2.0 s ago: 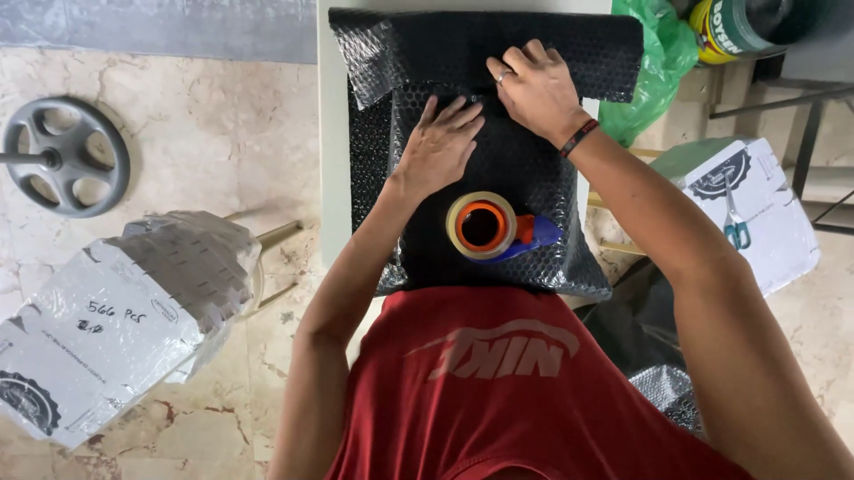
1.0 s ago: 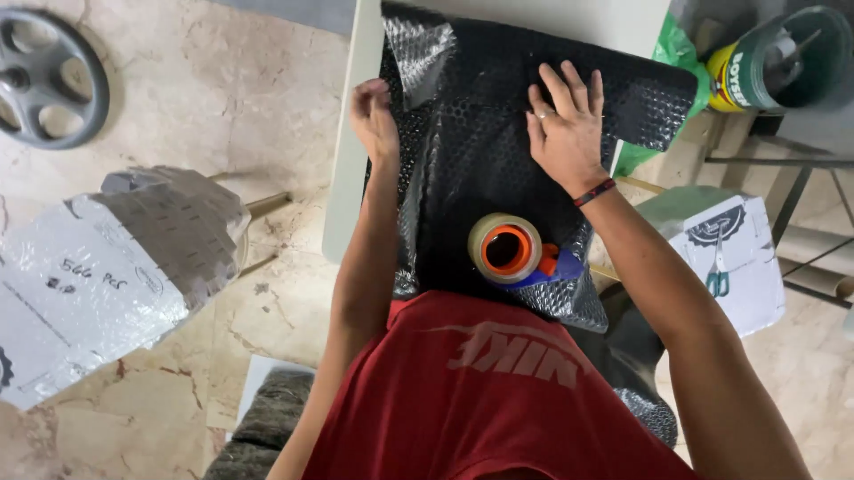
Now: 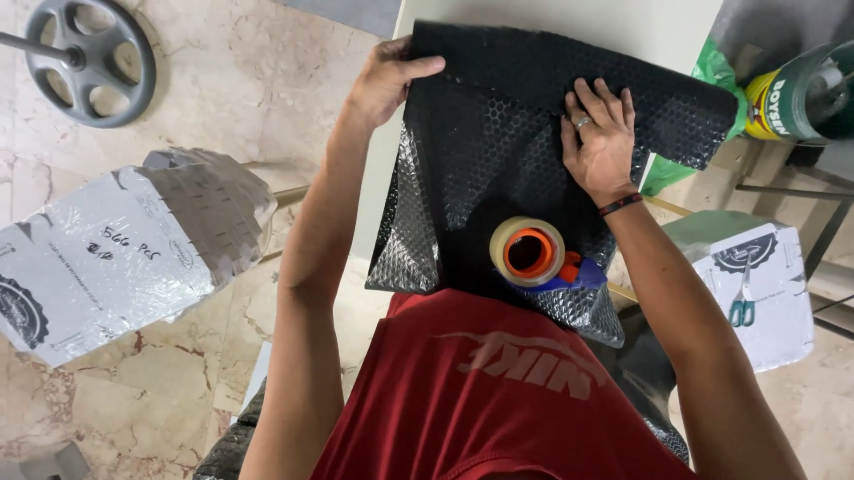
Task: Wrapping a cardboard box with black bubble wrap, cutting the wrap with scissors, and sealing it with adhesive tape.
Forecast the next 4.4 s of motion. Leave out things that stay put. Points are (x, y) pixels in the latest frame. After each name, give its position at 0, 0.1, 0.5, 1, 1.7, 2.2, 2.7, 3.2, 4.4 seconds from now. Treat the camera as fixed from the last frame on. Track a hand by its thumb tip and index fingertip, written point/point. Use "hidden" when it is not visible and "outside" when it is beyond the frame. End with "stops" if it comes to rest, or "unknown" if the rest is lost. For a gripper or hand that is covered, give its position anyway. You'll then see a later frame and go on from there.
black bubble wrap around box: (514, 171) (514, 172) (513, 174) (520, 171) (508, 179) (508, 178) (542, 180) (555, 166) (562, 172)
left hand: (444, 66)/(444, 44) (431, 50)/(443, 53) (433, 84)/(433, 72) (429, 82)/(431, 65) (408, 229)/(404, 223) (374, 273)/(378, 265) (566, 100)/(601, 68) (538, 117)/(576, 106) (557, 96)/(577, 91)
right hand: (567, 114)/(565, 98) (568, 116)/(567, 97) (584, 109)/(581, 95) (577, 118)/(580, 108) (557, 112)/(561, 83) (556, 110)/(560, 81) (565, 114)/(574, 77) (697, 154)/(628, 158) (589, 143)/(610, 95)

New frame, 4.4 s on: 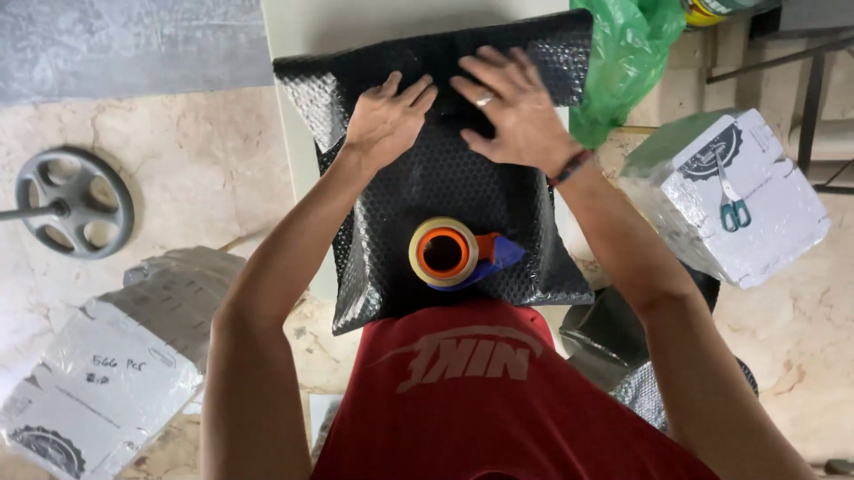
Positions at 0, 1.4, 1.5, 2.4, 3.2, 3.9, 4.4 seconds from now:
black bubble wrap around box: (451, 167) (443, 174) (442, 175) (442, 171) (402, 178) (432, 155) (404, 147)
left hand: (417, 99)/(432, 87) (438, 74)/(442, 64) (435, 69)/(431, 68) (310, 118)/(308, 102) (299, 118)/(269, 132) (429, 109)/(434, 84) (426, 88)/(435, 81)
right hand: (463, 131)/(454, 82) (458, 70)/(477, 64) (457, 68)/(454, 67) (450, 112)/(430, 90) (445, 112)/(429, 92) (437, 112)/(417, 96) (429, 103)/(433, 74)

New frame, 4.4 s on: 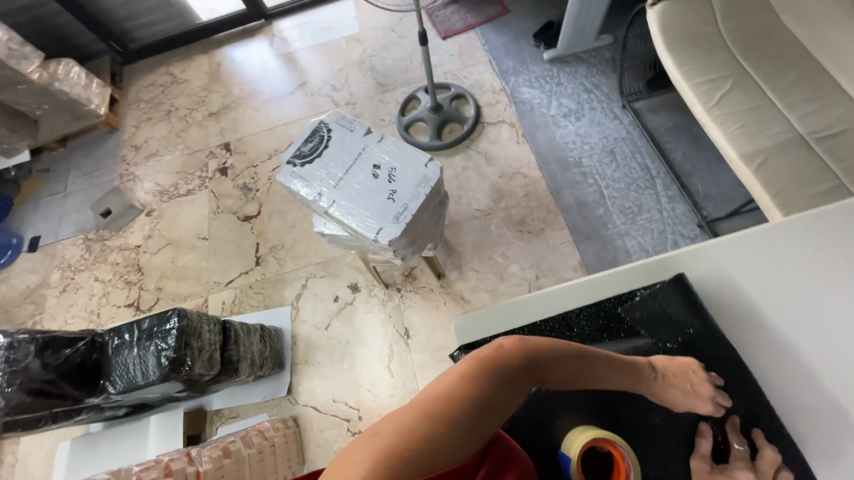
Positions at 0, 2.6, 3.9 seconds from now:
orange and blue tape dispenser: (598, 456) (598, 456) (722, 444)
left hand: (704, 407)/(713, 415) (704, 430)/(720, 438) (667, 398)/(694, 405)
right hand: (709, 419)/(737, 419) (634, 426)/(630, 438) (723, 458)/(765, 457)

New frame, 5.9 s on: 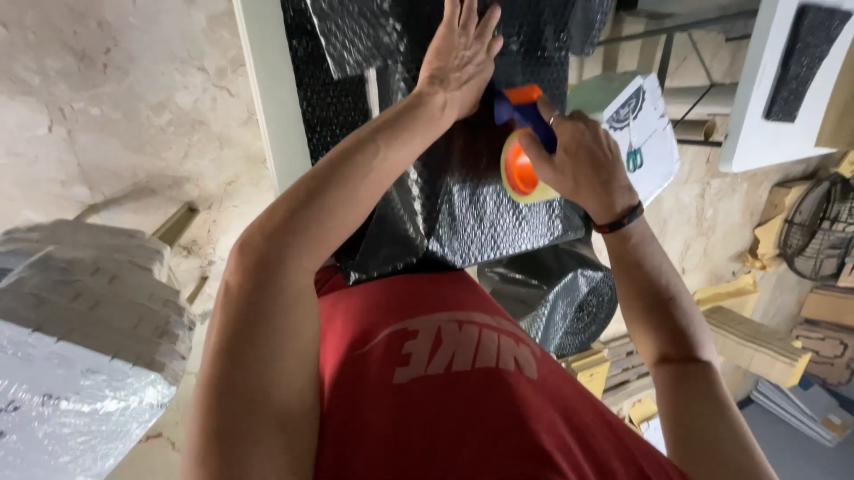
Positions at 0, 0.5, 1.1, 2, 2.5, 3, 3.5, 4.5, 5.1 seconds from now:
orange and blue tape dispenser: (528, 144) (560, 88) (611, 224) (513, 180) stops
black bubble wrap around box: (447, 120) (455, 125) (447, 109) (438, 110) (425, 110) (397, 124) (465, 113) (454, 116) (449, 122)
left hand: (464, 82)/(497, 32) (473, 89)/(521, 55) (483, 81)/(513, 56) (334, 106)/(315, 92) (381, 103)/(358, 87) (394, 104)/(381, 77) (352, 99)/(339, 72) (533, 91)/(515, 91) (502, 89)/(507, 86)
right hand: (521, 128)/(541, 93) (566, 70)/(557, 72) (618, 211)/(598, 199) (415, 114)/(389, 81) (391, 112)/(389, 73) (383, 101)/(383, 68) (413, 69)/(395, 35) (514, 102)/(519, 100) (521, 111)/(518, 111)

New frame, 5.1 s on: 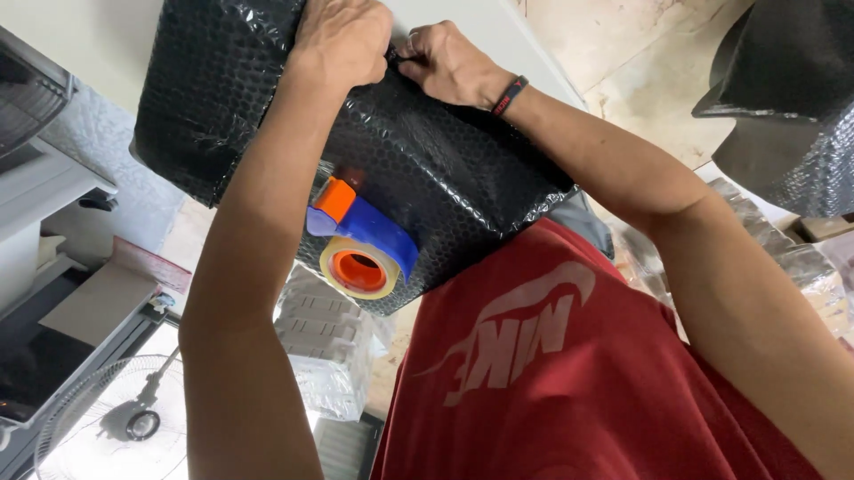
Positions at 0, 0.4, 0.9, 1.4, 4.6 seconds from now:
orange and blue tape dispenser: (358, 245) (358, 245) (358, 245) (342, 239) (235, 254)
black bubble wrap around box: (350, 140) (346, 131) (331, 126) (331, 126) hidden
left hand: (370, 50)/(373, 39) (379, 49)/(370, 27) (214, 273)/(207, 259) (226, 205)/(143, 200) unknown
right hand: (402, 64)/(399, 66) (400, 68)/(386, 74) (422, 18)/outside (329, 272)/(365, 225) (192, 261)/(195, 228)

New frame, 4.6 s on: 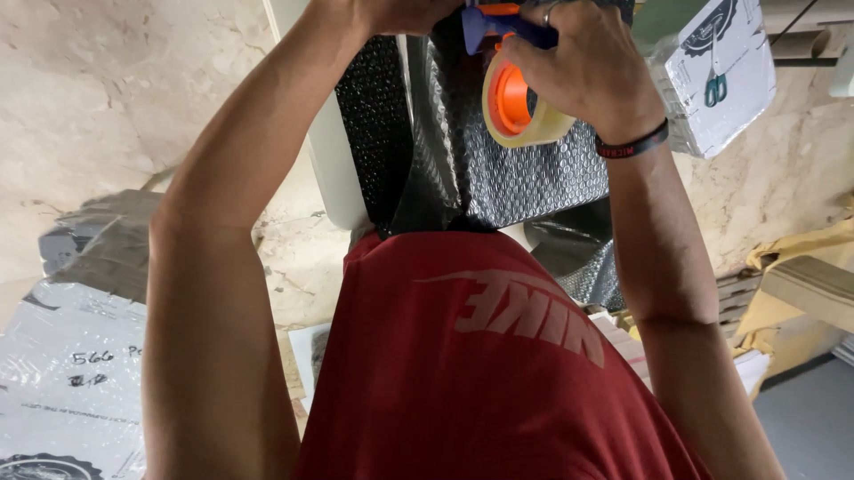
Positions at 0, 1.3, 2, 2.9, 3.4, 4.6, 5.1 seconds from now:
orange and blue tape dispenser: (518, 77) (673, 157) (729, 181) (769, 39) (725, 23) (830, 131) (759, 133)
black bubble wrap around box: hidden hidden (569, 77) (537, 64) (533, 52) (519, 50) (586, 58)
right hand: (508, 44)/(515, 19) (640, 115)/(630, 132) (651, 195)/(695, 145) (677, 65)/(713, 24) (658, 34)/(689, 3) (788, 107)/(759, 118) (690, 158)/(716, 107)

